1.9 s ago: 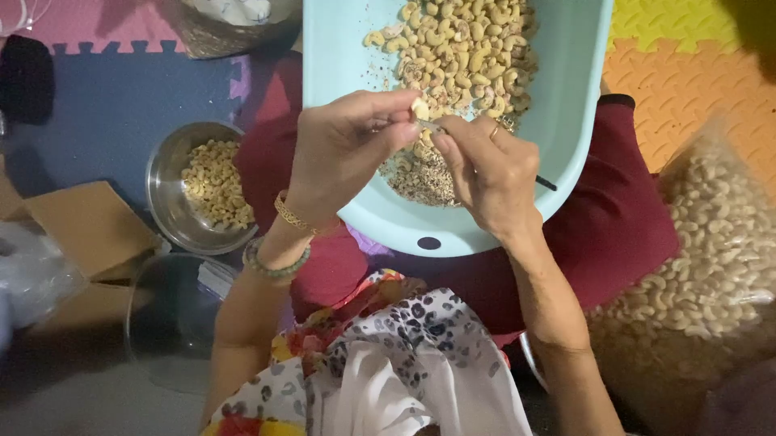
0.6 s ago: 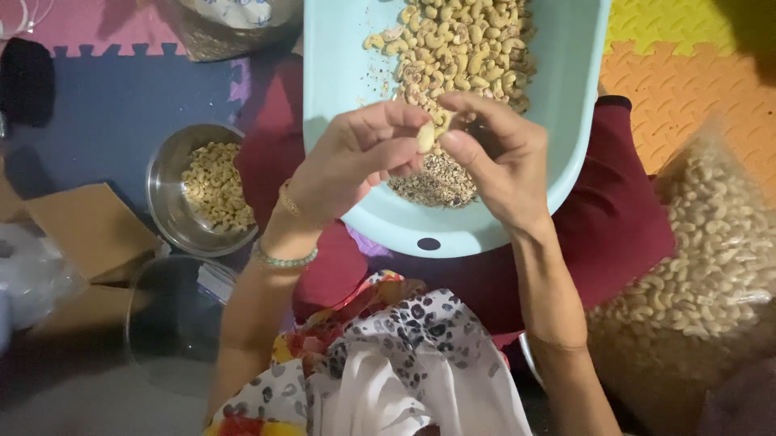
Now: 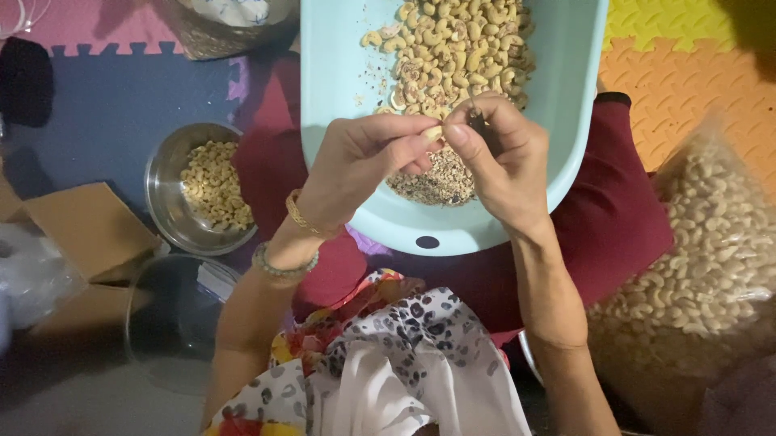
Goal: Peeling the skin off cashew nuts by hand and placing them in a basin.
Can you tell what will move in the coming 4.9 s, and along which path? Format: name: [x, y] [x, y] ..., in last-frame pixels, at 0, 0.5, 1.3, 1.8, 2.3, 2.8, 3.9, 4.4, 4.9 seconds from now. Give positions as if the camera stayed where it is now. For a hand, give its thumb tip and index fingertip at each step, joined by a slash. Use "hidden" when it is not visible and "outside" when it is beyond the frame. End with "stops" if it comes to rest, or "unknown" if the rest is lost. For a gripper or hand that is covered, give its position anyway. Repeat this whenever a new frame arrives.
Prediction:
small black-handled peeling knife: [478, 120] [471, 120] [482, 161] [480, 118] [461, 136] [477, 160] [481, 161] [484, 157] [474, 155]
pale cashew nut: [433, 132] [428, 119] [420, 122] [439, 125] [431, 126] [418, 124] [420, 123] [426, 129] [419, 107]
left hand: [422, 142]/[436, 126] [407, 136]/[425, 114] [403, 138]/[420, 116] [424, 139]/[432, 124] [417, 139]/[426, 119] [414, 131]/[414, 106] [415, 128]/[418, 117] [423, 143]/[425, 127] [404, 118]/[411, 107]
right hand: [451, 125]/[449, 124] [466, 117]/[450, 95] [444, 130]/[432, 120] [456, 123]/[452, 112] [452, 132]/[438, 115] [442, 139]/[429, 125] [452, 132]/[433, 124] [454, 119]/[435, 116] [445, 136]/[428, 129]

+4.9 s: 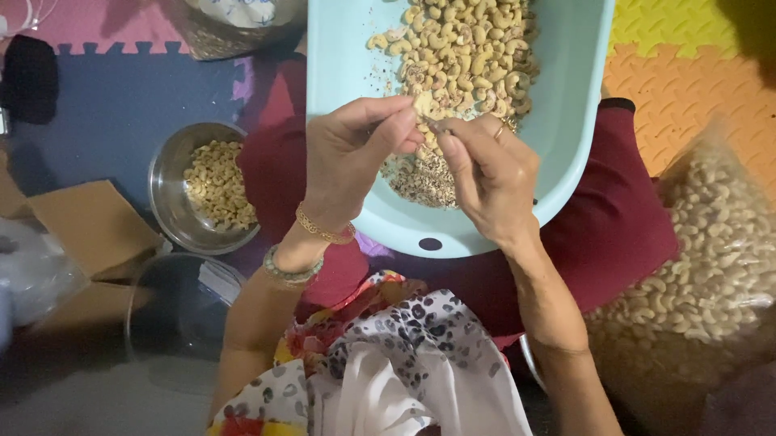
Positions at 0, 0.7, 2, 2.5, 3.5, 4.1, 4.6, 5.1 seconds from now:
small black-handled peeling knife: [478, 154] [478, 158] [495, 133] [488, 138] [492, 156] [499, 151] [487, 131] [493, 122]
pale cashew nut: [423, 105] [429, 107] [452, 128] [446, 141] [439, 111] [443, 126] [447, 129] [452, 138]
left hand: [408, 116]/[415, 105] [413, 117]/[417, 101] [434, 141]/[442, 126] [424, 145]/[433, 146] [434, 128]/[431, 105] [440, 145]/[438, 121] [433, 139]/[447, 126] [442, 139]/[459, 140]
right hand: [449, 135]/[432, 128] [447, 139]/[436, 126] [457, 132]/[462, 119] [448, 143]/[451, 128] [463, 133]/[450, 112] [479, 120]/[461, 103] [452, 135]/[456, 114] [461, 125]/[458, 125]

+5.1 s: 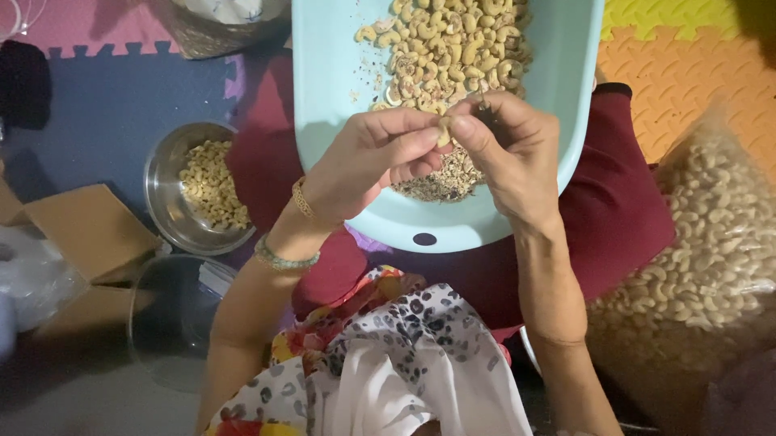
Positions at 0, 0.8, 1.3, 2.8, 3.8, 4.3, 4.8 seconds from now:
small black-handled peeling knife: [485, 114] [479, 113] [482, 112] [485, 146] [490, 134] [474, 146] [472, 126]
pale cashew nut: [444, 131] [439, 113] [437, 117] [418, 116] [420, 123] [411, 103] [413, 110]
left hand: [433, 132]/[452, 132] [426, 119]/[442, 100] [434, 139]/[440, 99] [411, 132]/[418, 110] [417, 144]/[420, 119] [411, 128]/[409, 98] [415, 132]/[415, 103]
right hand: [452, 118]/[450, 117] [436, 116]/[444, 97] [444, 117]/[448, 106] [448, 111]/[432, 111] [450, 101]/[437, 97] [433, 124]/[418, 127] [454, 101]/[432, 97]

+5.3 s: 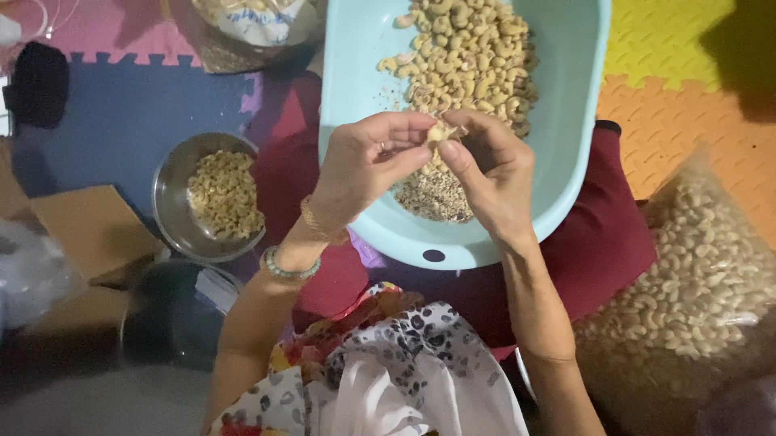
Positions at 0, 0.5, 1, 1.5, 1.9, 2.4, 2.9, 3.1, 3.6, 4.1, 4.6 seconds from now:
small black-handled peeling knife: [467, 139] [465, 152] [327, 191] [326, 168] [396, 168] [485, 168] [578, 168] [608, 182] [548, 84] [527, 87] [499, 111]
pale cashew nut: [438, 132] [438, 148] [298, 196] [208, 196] hidden hidden hidden hidden hidden hidden hidden
left hand: [433, 155]/[433, 124] [300, 292]/[297, 295] [259, 273]/[263, 231] [205, 211]/[208, 195] [273, 306]/[278, 329] [328, 427]/[326, 419] [306, 378]/[304, 376] [290, 318]/[297, 300] [392, 127]/[392, 127] [452, 115]/[445, 121] [441, 99]/[452, 115]
right hand: [437, 143]/[441, 117] [430, 155]/[434, 142] [291, 205]/[295, 190] [288, 189]/[291, 144] [507, 123]/[515, 112] [543, 143]/[553, 125] [535, 167]/[546, 141] [557, 166]/[569, 147] [510, 72]/[511, 60] [492, 84]/[492, 72] [454, 114]/[463, 106]

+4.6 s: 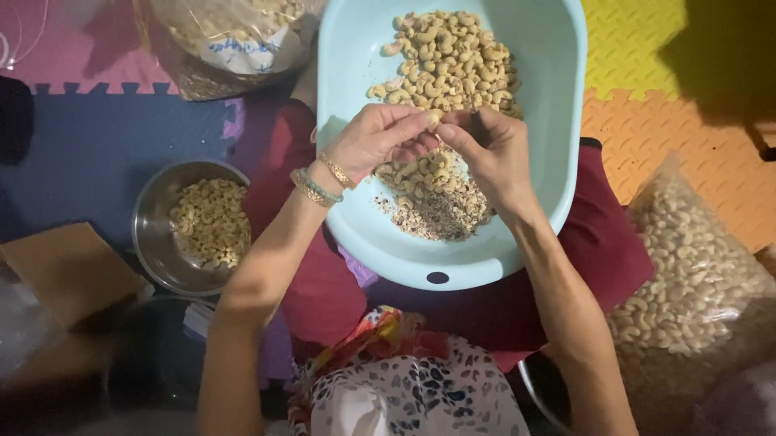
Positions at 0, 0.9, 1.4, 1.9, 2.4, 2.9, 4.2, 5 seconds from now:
small black-handled peeling knife: [478, 126] [469, 149] [473, 144] [469, 132] [478, 157] stops
cashew nut with pinkish skin patches: [432, 119] [437, 107] [440, 106] [430, 104] [429, 107] [428, 108] [419, 100] [422, 101]
left hand: [426, 117]/[435, 131] [429, 119]/[428, 107] [430, 122]/[427, 101] [417, 125]/[422, 92] [414, 130]/[422, 96] [413, 129]/[418, 99] [409, 118]/[413, 94] [411, 120]/[416, 94]
right hand: [439, 129]/[445, 122] [435, 116]/[442, 106] [447, 111]/[447, 101] [461, 119]/[449, 110] [440, 138]/[436, 126] [438, 136]/[434, 122] [436, 125]/[435, 112] [435, 125]/[434, 117]

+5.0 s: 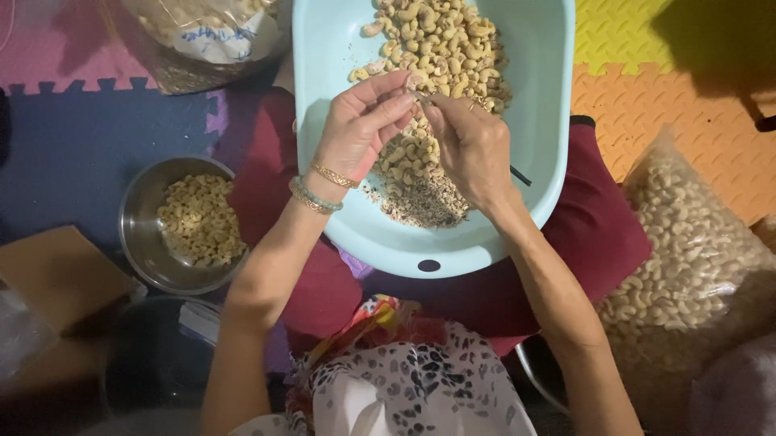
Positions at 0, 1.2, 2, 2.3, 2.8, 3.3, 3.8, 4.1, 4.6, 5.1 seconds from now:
small black-handled peeling knife: [473, 139] [472, 143] [479, 135] [462, 124] [463, 117] [474, 102] [454, 142] [452, 142] [456, 147] [458, 148]
cashew nut with pinkish skin patches: [412, 84] [414, 88] [411, 98] [416, 102] [425, 109] [432, 124] [417, 104] [419, 95] stops
left hand: [401, 105]/[405, 76] [398, 98]/[408, 72] [399, 103]/[412, 94] [405, 109]/[418, 81] [414, 114]/[425, 107] [419, 132]/[428, 124] [406, 110]/[412, 95] stops
right hand: [427, 109]/[426, 101] [426, 109]/[424, 104] [440, 106]/[433, 93] [427, 114]/[432, 99] [432, 121]/[437, 121] [439, 110]/[447, 113] [427, 123]/[421, 120] [425, 122]/[421, 116] [424, 123]/[423, 115] [428, 121]/[428, 109]

